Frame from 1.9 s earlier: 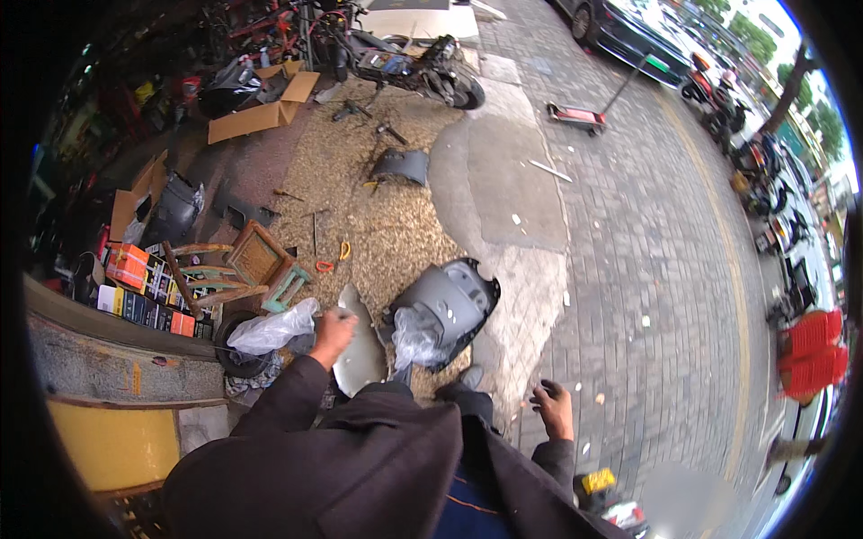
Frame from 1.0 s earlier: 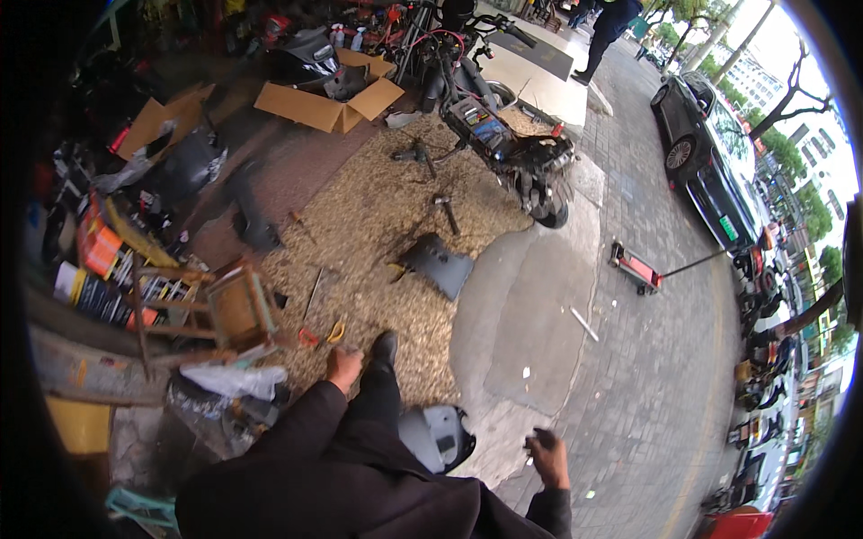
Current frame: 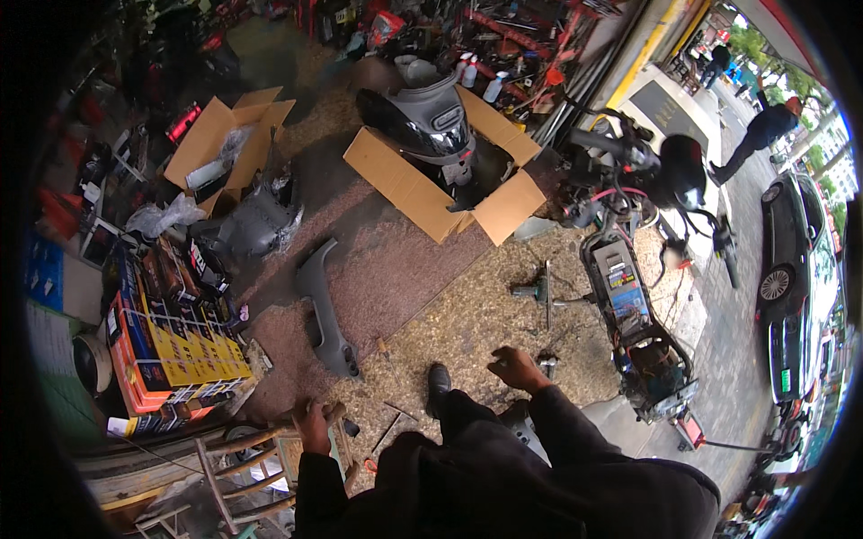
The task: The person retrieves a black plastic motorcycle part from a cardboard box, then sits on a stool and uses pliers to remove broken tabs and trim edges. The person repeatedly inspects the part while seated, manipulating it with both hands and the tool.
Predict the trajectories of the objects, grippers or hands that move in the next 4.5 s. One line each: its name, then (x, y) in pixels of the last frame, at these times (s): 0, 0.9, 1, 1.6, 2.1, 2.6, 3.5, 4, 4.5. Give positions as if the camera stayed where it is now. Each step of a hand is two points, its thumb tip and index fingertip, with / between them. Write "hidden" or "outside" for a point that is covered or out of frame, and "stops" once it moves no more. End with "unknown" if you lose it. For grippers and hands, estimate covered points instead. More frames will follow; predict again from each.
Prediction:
left hand: (318, 399)/(315, 403) (270, 115)/(271, 118) (272, 104)/(272, 107) (306, 62)/(306, 65) (338, 41)/(339, 45) (408, 60)/(406, 62) (442, 82)/(441, 82) (436, 72)/(435, 73) (433, 67)/(434, 70)
right hand: (488, 366)/(496, 354) (386, 139)/(395, 143) (380, 127)/(390, 132) (384, 79)/(392, 83) (354, 69)/(362, 78) (329, 96)/(329, 106) (326, 88)/(323, 96) (400, 65)/(402, 70) (434, 66)/(434, 73)

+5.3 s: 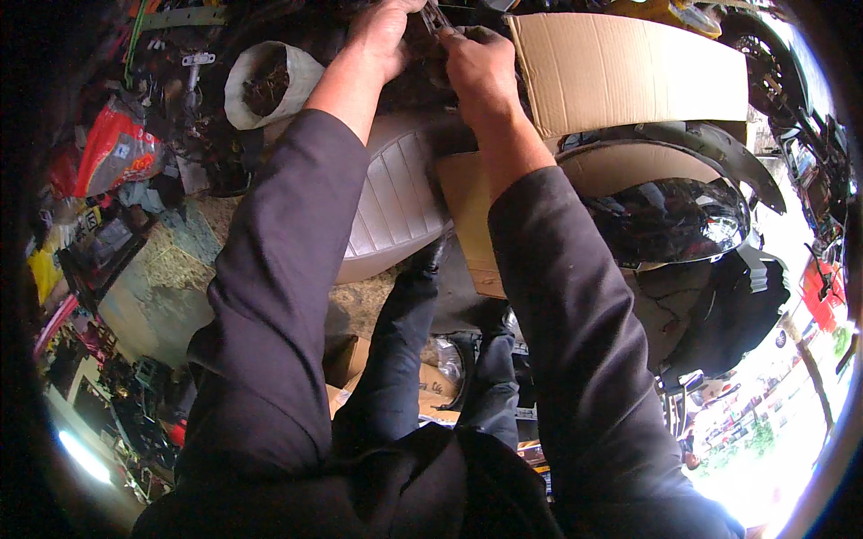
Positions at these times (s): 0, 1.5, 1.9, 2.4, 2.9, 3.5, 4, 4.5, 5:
bundle of thin metal wires: (434, 19) (430, 22) (413, 20) (410, 20) (412, 30) (452, 67) (759, 454) (680, 480) (697, 473)
left hand: outside/(426, 8) outside/(417, 5) outside outside (420, 41)/(418, 50) (448, 153)/(470, 147) (695, 475)/(688, 473) (650, 497)/(650, 490) (670, 484)/(667, 480)
right hand: (442, 29)/(439, 37) (439, 33)/(431, 42) (455, 119)/(448, 132) (468, 60)/(457, 65) (442, 75)/(427, 83) (468, 236)/(456, 227) (624, 494)/(635, 479) (671, 496)/(669, 485) (690, 480)/(685, 478)

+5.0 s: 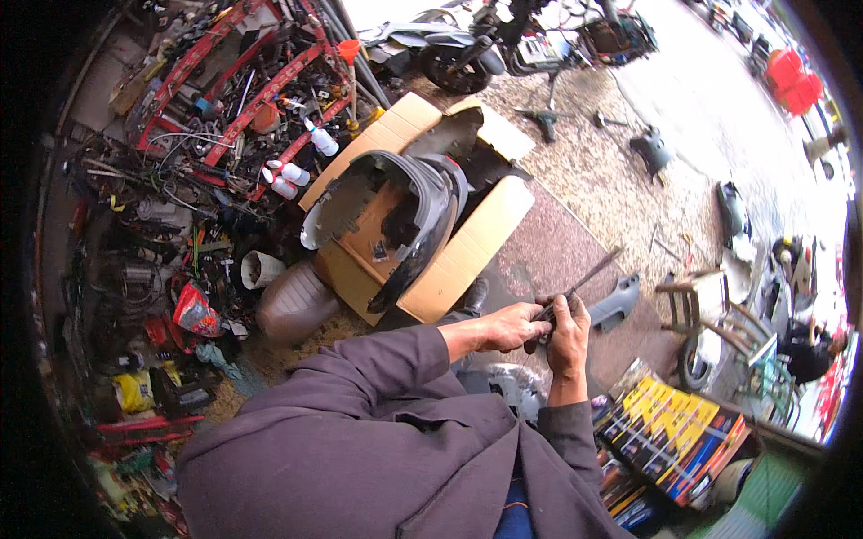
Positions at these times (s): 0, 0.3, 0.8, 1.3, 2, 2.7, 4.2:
bundle of thin metal wires: (577, 286) (569, 191) (508, 92) (485, 61) (521, 68) (638, 92) (666, 136)
yellow-handled pliers: hidden hidden hidden hidden hidden (713, 137) (681, 170)
left hand: (550, 329)/(552, 332) (554, 238)/(554, 250) (515, 125)/(515, 137) (506, 86)/(512, 97) (534, 98)/(535, 107) (635, 103)/(632, 105) (670, 143)/(670, 143)
right hand: (562, 297)/(548, 302) (556, 209)/(546, 214) (557, 131)/(546, 140) (579, 82)/(572, 92) (592, 98)/(592, 114) (681, 160)/(673, 167) (658, 185)/(657, 186)

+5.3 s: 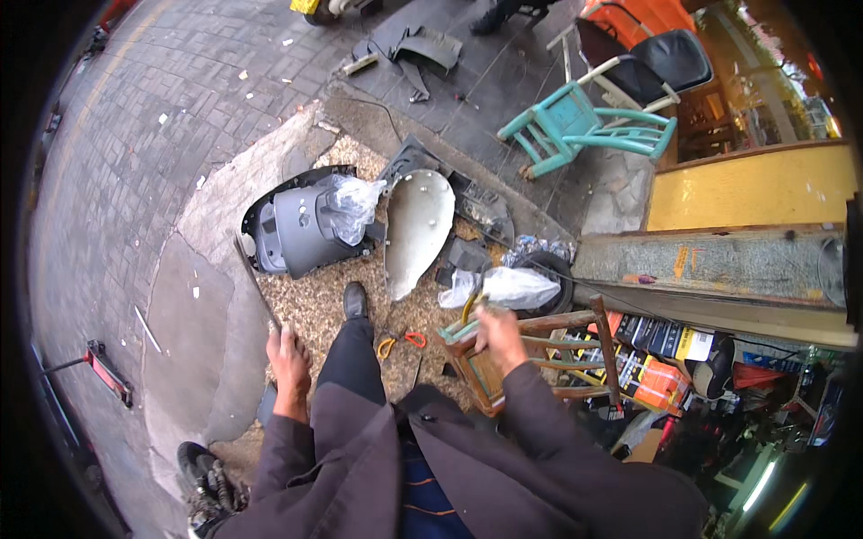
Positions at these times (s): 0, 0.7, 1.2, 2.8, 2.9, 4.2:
bundle of thin metal wires: (259, 290) outside outside (400, 64) (401, 64) (464, 12)
yellow-handled pliers: (473, 302) (580, 66) (547, 9) (474, 72) stops
left hand: (285, 326)/(289, 337) (424, 28)/(428, 33) (429, 19)/(435, 21) (396, 91)/(397, 91) (398, 92)/(398, 92) (457, 44)/(458, 46)
right hand: (479, 305)/(480, 316) (573, 98)/(571, 104) (560, 36)/(567, 42) (480, 83)/(483, 86) (480, 84)/(483, 86) (477, 7)/(476, 11)

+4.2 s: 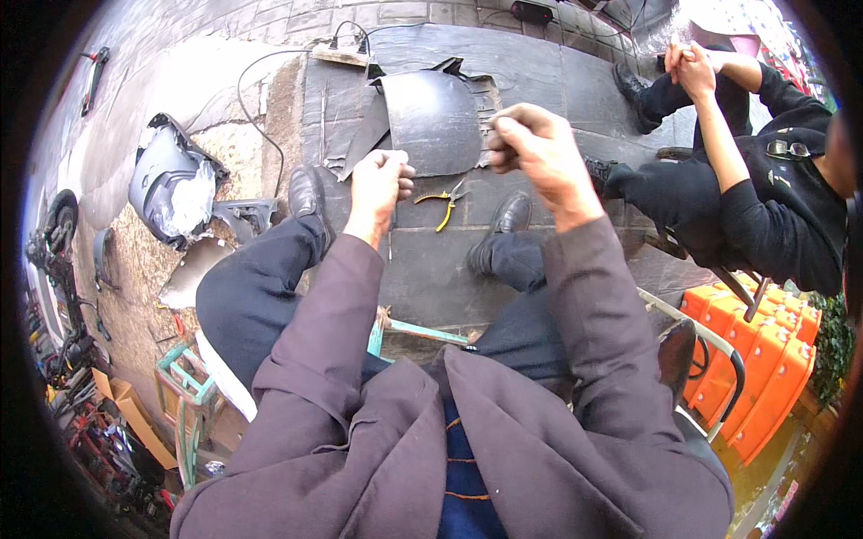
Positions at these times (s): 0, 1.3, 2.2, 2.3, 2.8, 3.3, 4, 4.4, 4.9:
curved black plastic motorcycle panel: (429, 123) (445, 131) (383, 93) (387, 99) (429, 132) (395, 175) (369, 155) (368, 177) (368, 171)
single thin metal wire: (456, 148) hidden hidden hidden (557, 156) (439, 273) (586, 172) (552, 152) (510, 131)
left hand: (402, 155)/(404, 159) (404, 114)/(402, 117) (309, 164)/(310, 138) (310, 163)/(309, 145) (341, 142)/(337, 138) (362, 120)/(372, 117) (339, 128)/(342, 86) (310, 138)/(327, 88) (309, 138)/(327, 86)
right hand: (496, 121)/(488, 127) (572, 116)/(568, 117) (538, 68)/(523, 57) (536, 69)/(520, 55) (494, 104)/(504, 72) (419, 216)/(421, 161) (465, 121)/(437, 116) (453, 93)/(424, 88) (446, 103)/(417, 97)

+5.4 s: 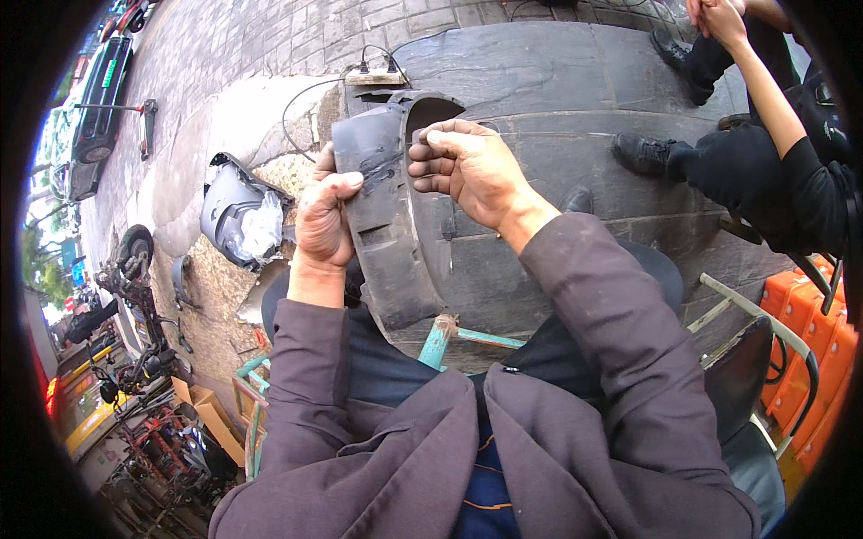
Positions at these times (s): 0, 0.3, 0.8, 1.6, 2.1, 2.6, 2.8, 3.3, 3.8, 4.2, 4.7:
curved black plastic motorcycle panel: (391, 213) (418, 208) (440, 213) (419, 210) (424, 226) (414, 206) (419, 211) (409, 208) (426, 204) (430, 187) (428, 193)
single thin metal wire: (483, 124) (469, 127) (464, 131) (448, 139) (448, 139) (429, 140) (426, 145) (434, 155) (423, 150) hidden hidden
left hand: (353, 181)/(360, 135) (386, 181)/(391, 146) (370, 169)/(412, 148) (400, 172)/(411, 160) (377, 165)/(416, 158) (361, 174)/(392, 156) (387, 182)/(392, 159) (373, 185)/(380, 159) (395, 177)/(396, 157) (397, 186)/(405, 152) (392, 205)/(387, 186)
right hand: (431, 133)/(423, 135) (444, 135)/(437, 142) (447, 141)/(441, 148) (446, 144)/(443, 154) (437, 150)/(436, 157) (436, 142)/(431, 150) (439, 132)/(430, 137) (478, 111)/(454, 134) (431, 145)/(427, 144) (418, 218)/(424, 138) (440, 220)/(424, 146)

